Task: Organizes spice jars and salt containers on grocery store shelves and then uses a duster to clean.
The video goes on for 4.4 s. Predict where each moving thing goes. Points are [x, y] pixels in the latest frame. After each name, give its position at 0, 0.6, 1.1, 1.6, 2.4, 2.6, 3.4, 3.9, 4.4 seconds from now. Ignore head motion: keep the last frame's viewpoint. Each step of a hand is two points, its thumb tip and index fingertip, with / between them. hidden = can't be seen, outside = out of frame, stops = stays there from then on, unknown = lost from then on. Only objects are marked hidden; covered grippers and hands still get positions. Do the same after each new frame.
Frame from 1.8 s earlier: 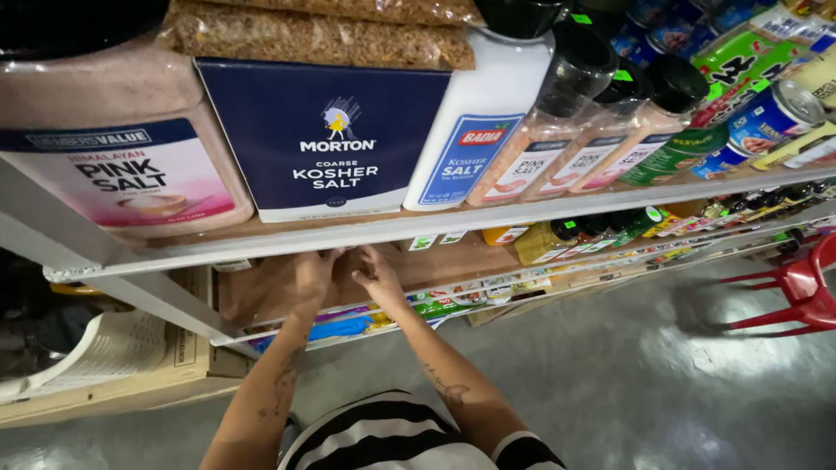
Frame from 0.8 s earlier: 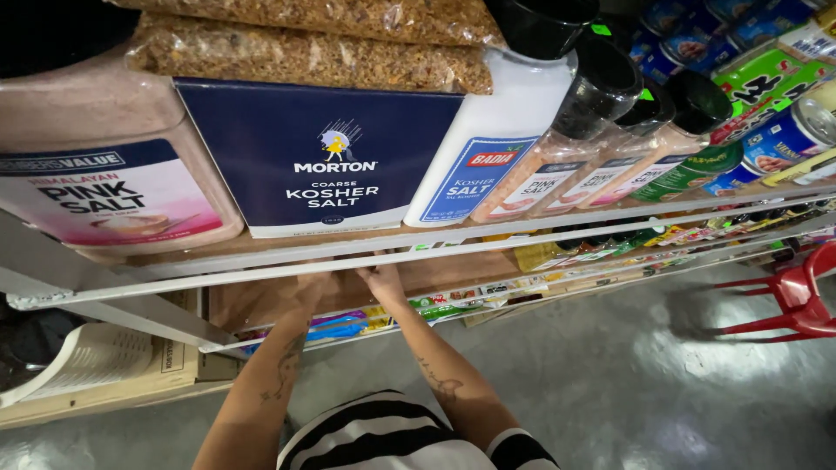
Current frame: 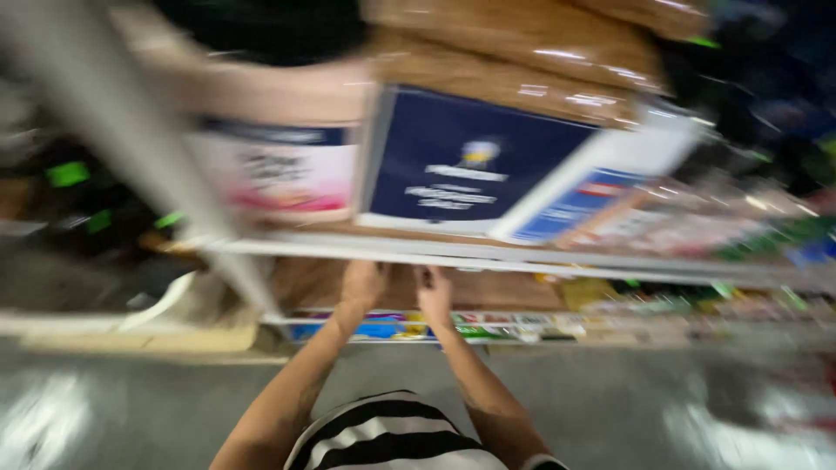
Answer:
dark spice jar with black lid and white label: hidden [50, 109] [91, 81] outside [378, 293] [377, 275] [365, 273] stops
green-label herb jar with plain black lid: [471, 266] [471, 266] [471, 266] [471, 266] [471, 266] [471, 266] [471, 266] [472, 274] [430, 280]
left hand: [387, 263]/[380, 252] [1, 231]/outside [12, 202]/outside [57, 295]/[12, 259] [370, 318]/[357, 269] [364, 293]/[352, 249] [368, 283]/[342, 251] [364, 290]/[325, 252] [389, 317]/[375, 282]
right hand: [415, 270]/[415, 264] [109, 284]/[82, 248] [105, 95]/[168, 79] [149, 305]/[180, 238] [378, 311]/[400, 273] [373, 292]/[397, 256] [373, 304]/[389, 273] [453, 292]/[466, 256] [416, 292]/[445, 264]

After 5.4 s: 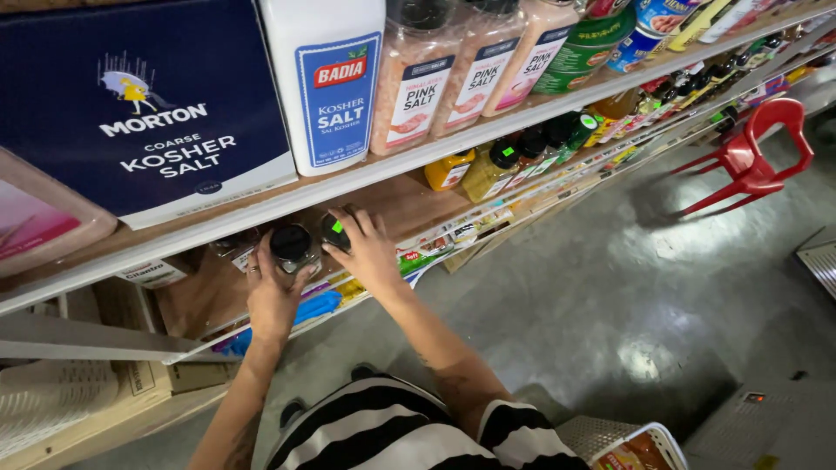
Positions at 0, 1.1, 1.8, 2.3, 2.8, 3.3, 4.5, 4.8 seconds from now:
green-label herb jar with stickered black lid: [340, 231] [340, 232] [340, 232] [342, 226] [343, 222] [321, 214] hidden hidden
left hand: [313, 270]/[266, 232] [312, 274]/[268, 233] [311, 276]/[266, 236] [304, 280]/[252, 243] [303, 273]/[255, 240] [300, 273]/[256, 238] [286, 242]/[271, 223] [292, 202]/[287, 196]
right hand: [326, 247]/[333, 209] [323, 166]/[327, 149] [422, 171]/[428, 155] [344, 239]/[345, 185] [349, 223]/[341, 179] [330, 170]/[339, 170] [411, 153]/[417, 141] [360, 165]/[359, 145]

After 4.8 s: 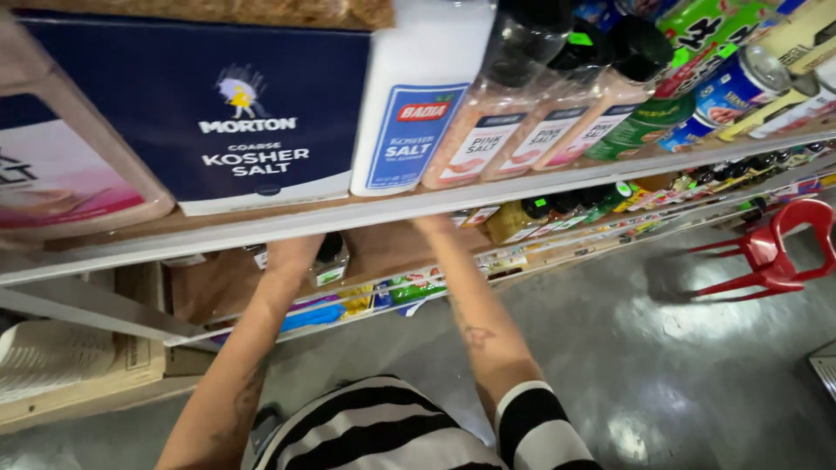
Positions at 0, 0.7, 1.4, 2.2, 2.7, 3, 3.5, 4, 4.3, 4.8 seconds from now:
green-label herb jar with plain black lid: [330, 258] [330, 258] [330, 258] [330, 258] [330, 258] [330, 258] [330, 258] [342, 253] [379, 239] [378, 221]
green-label herb jar with stickered black lid: hidden [395, 232] [421, 226] [404, 230] [400, 223] hidden hidden hidden hidden hidden
green-label herb jar: [458, 218] [458, 219] [458, 219] hidden hidden hidden [445, 208] stops
left hand: [322, 210]/[318, 203] [380, 234]/[370, 209] [415, 240]/[382, 211] [418, 223]/[387, 206] [403, 225]/[378, 218] [408, 227]/[386, 214] [364, 272]/[349, 264] [349, 262]/[310, 244] [361, 239]/[354, 227] [350, 208]/[347, 199]
right hand: [393, 187]/[395, 167] [393, 213]/[394, 199] [452, 216]/[468, 191] [456, 198]/[461, 188] [460, 206]/[459, 194] [454, 205]/[461, 200] [377, 256]/[369, 225] [344, 258]/[343, 217] [386, 215]/[382, 195] [371, 277]/[356, 260]

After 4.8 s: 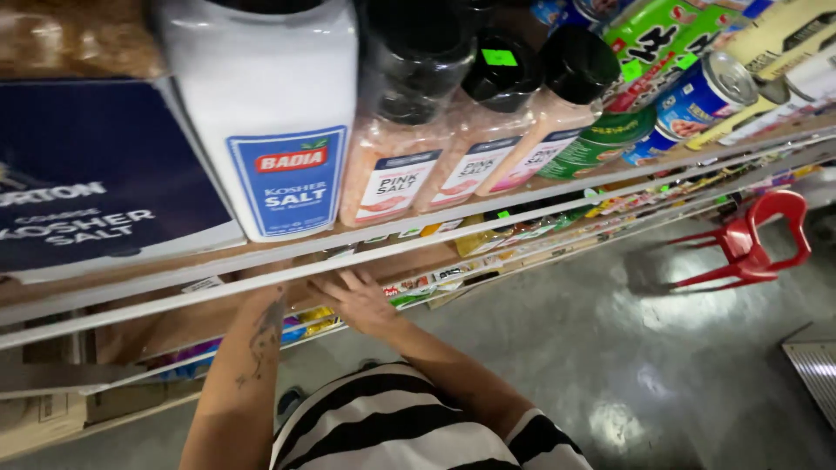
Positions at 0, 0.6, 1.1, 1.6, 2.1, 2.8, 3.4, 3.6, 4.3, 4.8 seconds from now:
dark spice jar with black lid and white label: [202, 283] [202, 283] hidden hidden hidden [246, 250] hidden hidden hidden hidden
left hand: [315, 226]/[312, 215] [313, 238]/[306, 224] [353, 257]/[335, 246] [339, 254]/[320, 245] [253, 294]/[216, 288] [255, 243]/[237, 232] [264, 219]/[253, 210] [264, 221]/[256, 212] [255, 282]/[255, 279] outside
right hand: [333, 302]/[317, 284] [327, 283]/[321, 258] [369, 275]/[382, 244] [371, 277]/[388, 242] [311, 286]/[303, 266] [260, 219]/[258, 209] [386, 199]/[386, 189] [300, 203]/[301, 194] [282, 278]/[273, 259] outside

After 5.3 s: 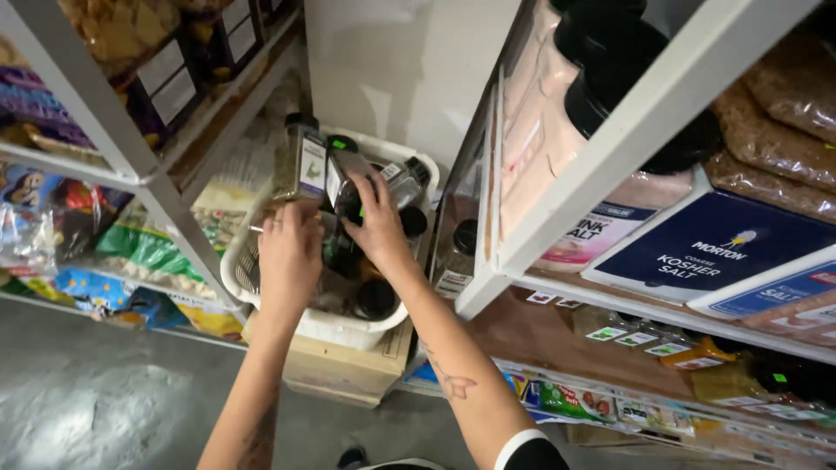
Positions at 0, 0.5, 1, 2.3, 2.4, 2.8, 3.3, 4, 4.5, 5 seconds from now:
brown spice jar with black lid and white label: [347, 189] [421, 280] [610, 370] [576, 320] [576, 320] [565, 330] [548, 328] [551, 329] [555, 329] [562, 328]
cinnamon stick jar: [270, 215] [301, 201] hidden [552, 345] [566, 353] [623, 362] [595, 349] [593, 343] [598, 340] [599, 338]
left hand: [315, 226]/[310, 209] [362, 233]/[372, 200] unknown
right hand: [345, 221]/[353, 173] [436, 336]/[463, 279] [611, 378]/[634, 362] [550, 364]/[580, 334] [535, 369]/[580, 336] [596, 373]/[634, 347] [586, 361]/[599, 354] [573, 342]/[579, 347] [574, 343]/[575, 342] [575, 343]/[574, 339]

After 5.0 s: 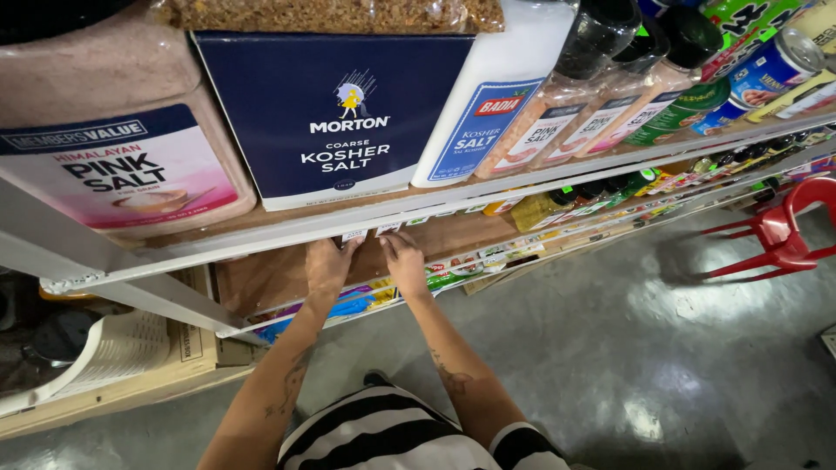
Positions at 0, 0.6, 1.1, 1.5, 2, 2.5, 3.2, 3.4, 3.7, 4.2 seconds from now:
large pepper jar with black lid and green sticker: hidden hidden hidden hidden outside outside outside [166, 390] [290, 305] [287, 254]
left hand: [362, 239]/[338, 235] [361, 236]/[342, 230] [361, 234]/[341, 225] [351, 245]/[322, 232] [349, 285]/[331, 260] outside outside outside/[79, 360] [285, 339]/[240, 289] [286, 285]/[251, 253]
right hand: [383, 239]/[383, 235] [384, 240]/[383, 231] [383, 240]/[383, 228] [389, 244]/[384, 231] [377, 264]/[374, 253] outside outside outside/[98, 369] [277, 350]/[273, 283] [287, 276]/[301, 231]

